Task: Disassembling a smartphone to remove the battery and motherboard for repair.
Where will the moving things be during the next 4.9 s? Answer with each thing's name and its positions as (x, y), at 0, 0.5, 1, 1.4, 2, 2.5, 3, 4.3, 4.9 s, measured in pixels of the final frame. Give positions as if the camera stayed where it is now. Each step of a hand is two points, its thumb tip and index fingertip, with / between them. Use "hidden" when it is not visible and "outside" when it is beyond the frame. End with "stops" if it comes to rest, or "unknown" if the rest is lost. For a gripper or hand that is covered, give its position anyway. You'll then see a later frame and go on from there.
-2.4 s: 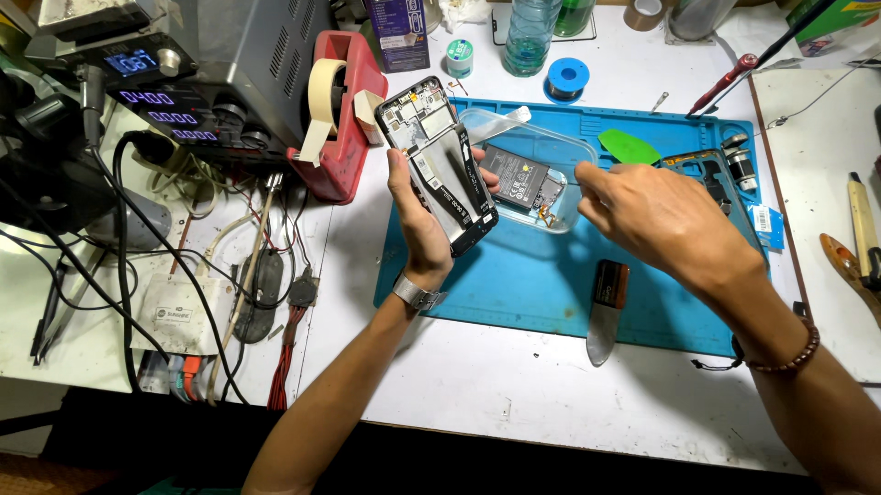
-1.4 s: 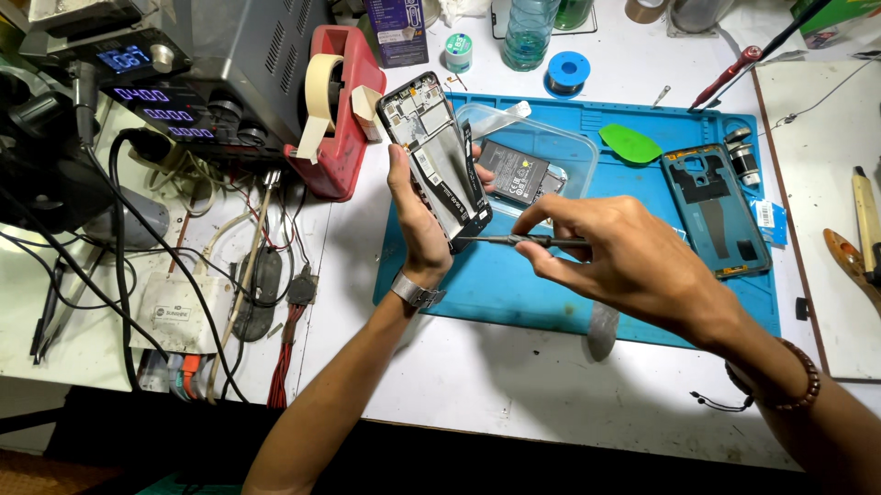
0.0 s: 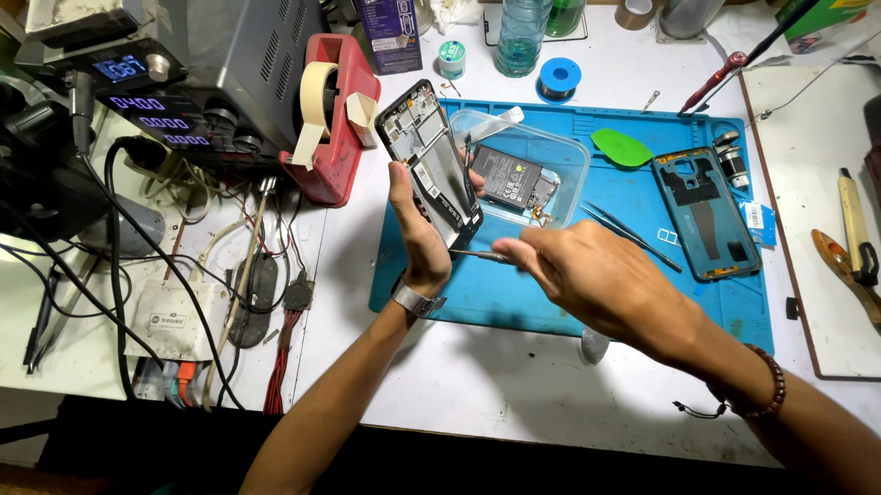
precision screwdriver: (493, 256) (503, 258) (522, 262) (510, 257) (565, 191) (551, 216) (535, 244) (533, 254) (556, 209)
left hand: (387, 167)/(467, 160) (396, 176)/(471, 163) (394, 171)/(463, 154) (386, 173)/(462, 157) (380, 154)/(451, 138) (381, 154)/(456, 140) (378, 157)/(465, 155) stops
right hand: (501, 264)/(529, 258) (512, 246)/(543, 265) (500, 285)/(521, 239) (503, 271)/(511, 247) (572, 204)/(591, 202) (555, 224)/(540, 206) (528, 262)/(521, 244) (518, 268)/(546, 241) (554, 198)/(571, 192)

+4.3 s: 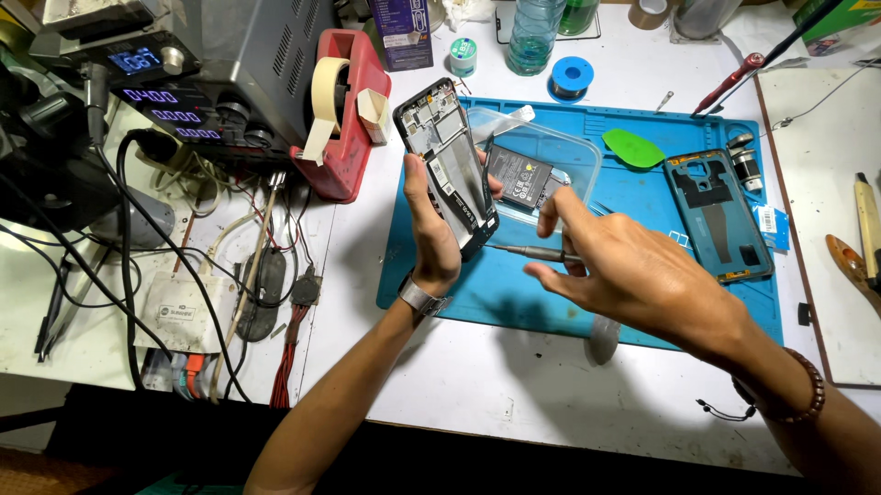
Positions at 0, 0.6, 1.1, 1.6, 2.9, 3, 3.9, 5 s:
precision screwdriver: (544, 253) (568, 208) (589, 170) (559, 230) (535, 239) (550, 242) hidden (562, 222)
left hand: (404, 161)/(482, 155) (388, 155)/(477, 154) (388, 154)/(470, 150) (386, 155)/(460, 135) (406, 167)/(472, 150) (403, 171)/(459, 138) (384, 153)/(472, 148) (387, 154)/(470, 142)
right hand: (529, 267)/(557, 240) (567, 197)/(584, 191) (599, 191)/(611, 196) (550, 247)/(544, 226) (542, 240)/(556, 233) (550, 245)/(553, 241) (579, 202)/(597, 199) (553, 238)/(549, 221)

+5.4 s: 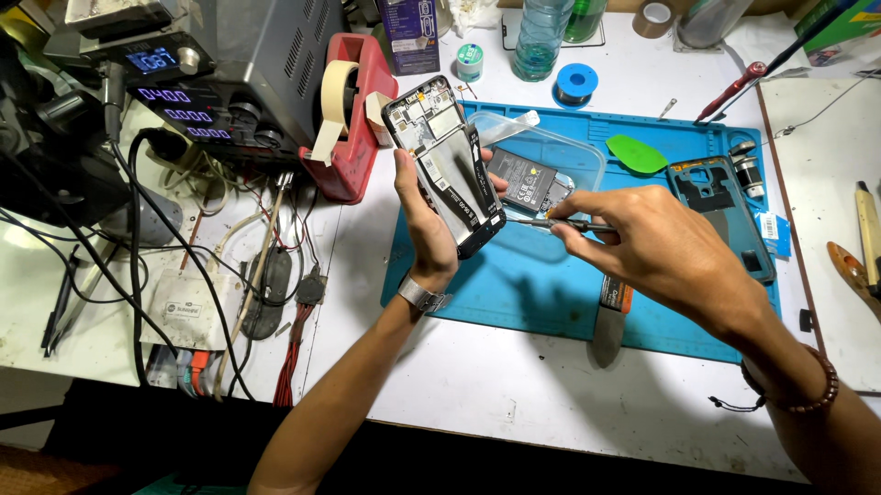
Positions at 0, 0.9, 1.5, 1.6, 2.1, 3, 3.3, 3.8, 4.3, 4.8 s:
opened smartphone chassis: (445, 165) (450, 166) (436, 165) (437, 165) (440, 167) (461, 173) (468, 175) (468, 176) (483, 181) (462, 169)
precision screwdriver: (567, 224) (562, 232) (572, 211) (570, 213) (559, 218) (542, 227) (543, 229) (541, 228) (538, 238) (630, 170)
black plastic speaker cover: (482, 235) (482, 236) (476, 231) (477, 231) (477, 233) (488, 246) (491, 248) (492, 248) (499, 257) (595, 176)
left hand: (397, 157)/(476, 145) (406, 157)/(492, 153) (387, 152)/(452, 118) (387, 152)/(452, 118) (387, 148)/(466, 135) (410, 142)/(494, 146) (421, 143)/(499, 146) (421, 144)/(495, 144) (438, 152)/(513, 159) (416, 141)/(489, 121)
right hand: (558, 236)/(556, 226) (555, 236)/(587, 238) (565, 223)/(574, 210) (574, 199)/(586, 201) (580, 197)/(605, 198) (526, 249)/(521, 219) (534, 253)/(527, 226) (528, 251)/(523, 224) (538, 259)/(520, 229) (593, 191)/(602, 179)

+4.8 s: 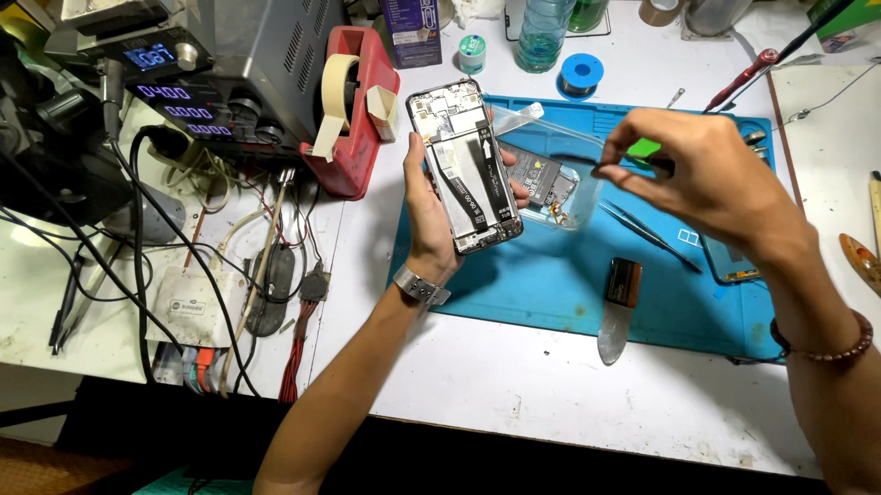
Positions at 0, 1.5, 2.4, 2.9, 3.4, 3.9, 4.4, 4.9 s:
opened smartphone chassis: (464, 165) (451, 162) (453, 163) (464, 168) (481, 184) (494, 212) (475, 202) (467, 194)
precision screwdriver: (636, 164) (570, 223) (571, 228) (562, 233) (591, 249) (575, 273) (579, 244) (582, 180)
black plastic speaker cover: (600, 170) (559, 162) stops
left hand: (416, 137)/(491, 115) (406, 141)/(483, 143) (408, 144)/(492, 152) (423, 152)/(505, 162) (435, 163)/(518, 170) (446, 195)/(526, 190) (427, 185)/(511, 186) (420, 177)/(499, 173)
right hand: (598, 186)/(607, 174) (551, 241)/(547, 221) (549, 231)/(553, 233) (546, 238)/(589, 244) (564, 269)/(604, 236) (572, 281)/(644, 279) (564, 266)/(588, 227) (594, 201)/(595, 188)

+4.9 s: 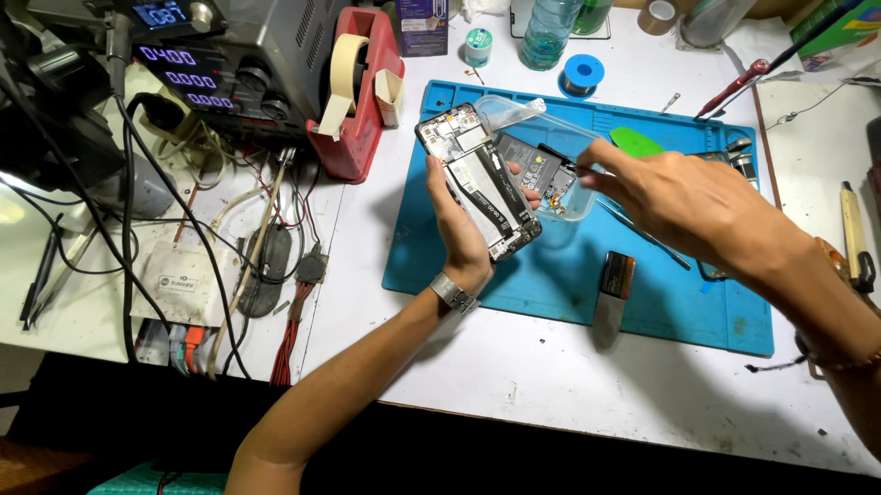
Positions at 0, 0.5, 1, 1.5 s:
opened smartphone chassis: (478, 182) (459, 160) (477, 165) (473, 166)
precision screwdriver: (592, 172) (570, 188) (549, 203) (640, 211)
left hand: (432, 162)/(510, 162) (410, 140)/(486, 138) (430, 132)/(503, 141) (427, 127)/(502, 142)
right hand: (603, 192)/(603, 181) (605, 177)/(620, 169) (544, 221)/(537, 213) (536, 221)/(524, 211)

